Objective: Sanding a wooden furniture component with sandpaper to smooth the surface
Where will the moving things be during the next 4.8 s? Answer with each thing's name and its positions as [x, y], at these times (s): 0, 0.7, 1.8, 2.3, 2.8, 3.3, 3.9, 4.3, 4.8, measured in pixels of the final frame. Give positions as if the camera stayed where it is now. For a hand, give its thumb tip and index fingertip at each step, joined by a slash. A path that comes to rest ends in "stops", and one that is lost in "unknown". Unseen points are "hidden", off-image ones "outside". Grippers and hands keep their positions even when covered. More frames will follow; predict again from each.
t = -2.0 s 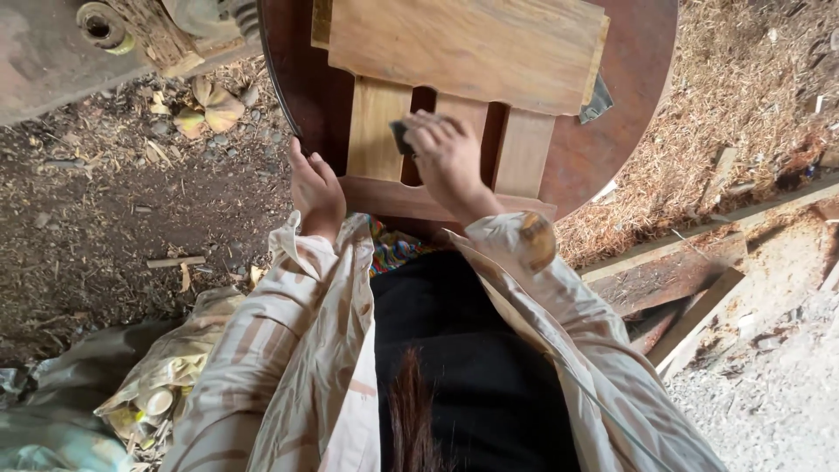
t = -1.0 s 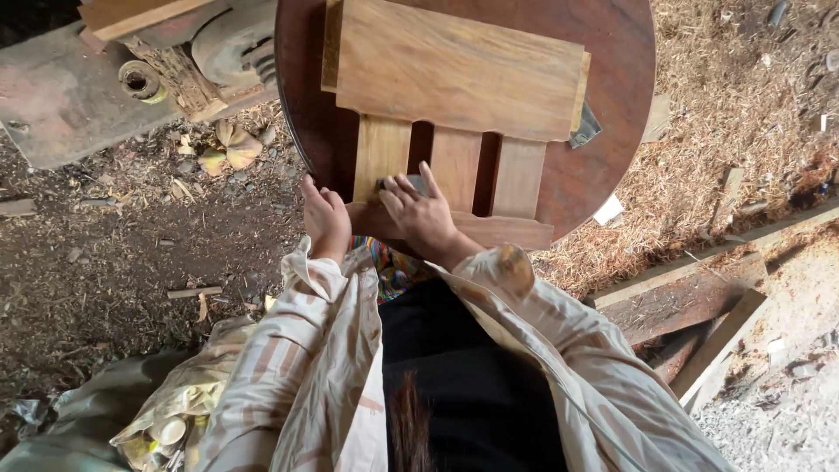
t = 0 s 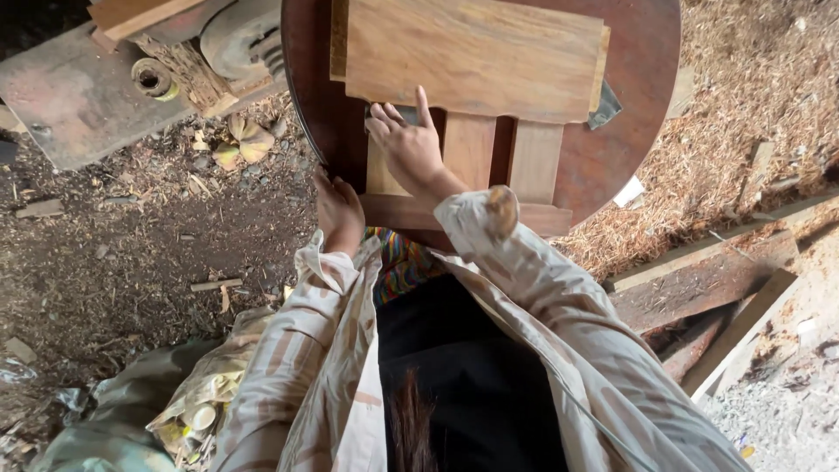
small folded dark sandpaper piece: [397, 115] [478, 99] [428, 170] [428, 158] [431, 155] [431, 129] [419, 106] [434, 112] [429, 115]
left hand: [334, 180]/[320, 165] [431, 221]/[440, 174] [372, 224]/[380, 186] [354, 208]/[365, 193] [355, 203]/[363, 193] [353, 206]/[361, 195] stops
right hand: [371, 138]/[369, 124] [464, 102]/[464, 87] [409, 177]/[402, 158] [404, 162]/[400, 146] [407, 154]/[403, 137] [405, 139]/[399, 127] [388, 125]/[383, 117] [414, 127]/[405, 118] [413, 128]/[401, 115]

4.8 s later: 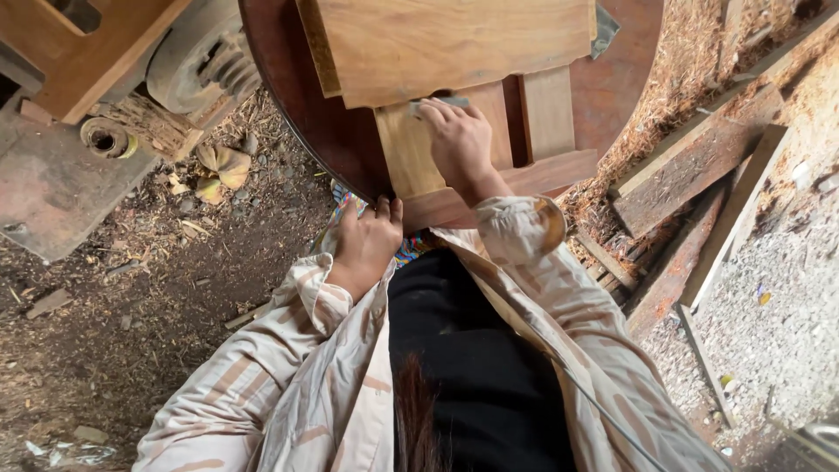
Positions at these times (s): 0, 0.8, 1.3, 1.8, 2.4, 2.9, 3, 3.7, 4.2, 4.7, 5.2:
small folded dark sandpaper piece: [443, 104] [427, 153] [417, 152] [405, 111] [463, 159] [503, 159] [489, 157] [453, 169] [454, 170] [456, 161] [432, 160]
left hand: [387, 221]/[397, 201] [389, 229]/[394, 217] [389, 233]/[392, 232] [390, 228]/[394, 208] [423, 193]/[403, 151] [431, 177]/[427, 121] [436, 196]/[425, 148] [392, 242]/[389, 204] [392, 234]/[385, 206] [383, 223]/[387, 205] [388, 241]/[385, 205]
right hand: [430, 122]/[414, 112] [401, 173]/[393, 162] [389, 182]/[385, 178] [373, 136]/[371, 139] [452, 161]/[448, 151] [492, 157]/[490, 140] [480, 157]/[475, 143] [432, 183]/[418, 175] [432, 191]/[422, 183] [439, 181]/[426, 177] [432, 168]/[436, 154]

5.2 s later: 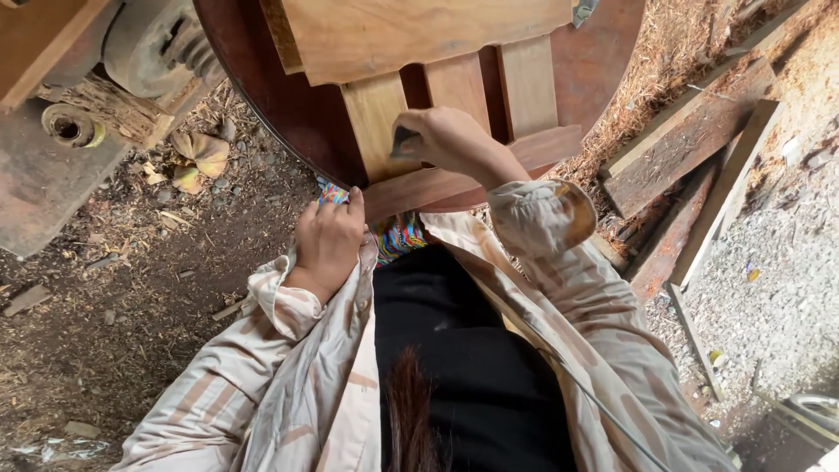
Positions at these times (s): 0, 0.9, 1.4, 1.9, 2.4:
small folded dark sandpaper piece: [402, 142] [395, 158] [353, 174] [543, 134] [463, 173]
left hand: [362, 228]/[357, 191] [367, 225]/[352, 191] [370, 228]/[346, 200] [422, 222]/[437, 166] [397, 218]/[413, 190]
right hand: [403, 150]/[407, 135] [391, 162]/[386, 145] [349, 172]/[345, 157] [536, 127]/[548, 129] [445, 217]/[447, 181]

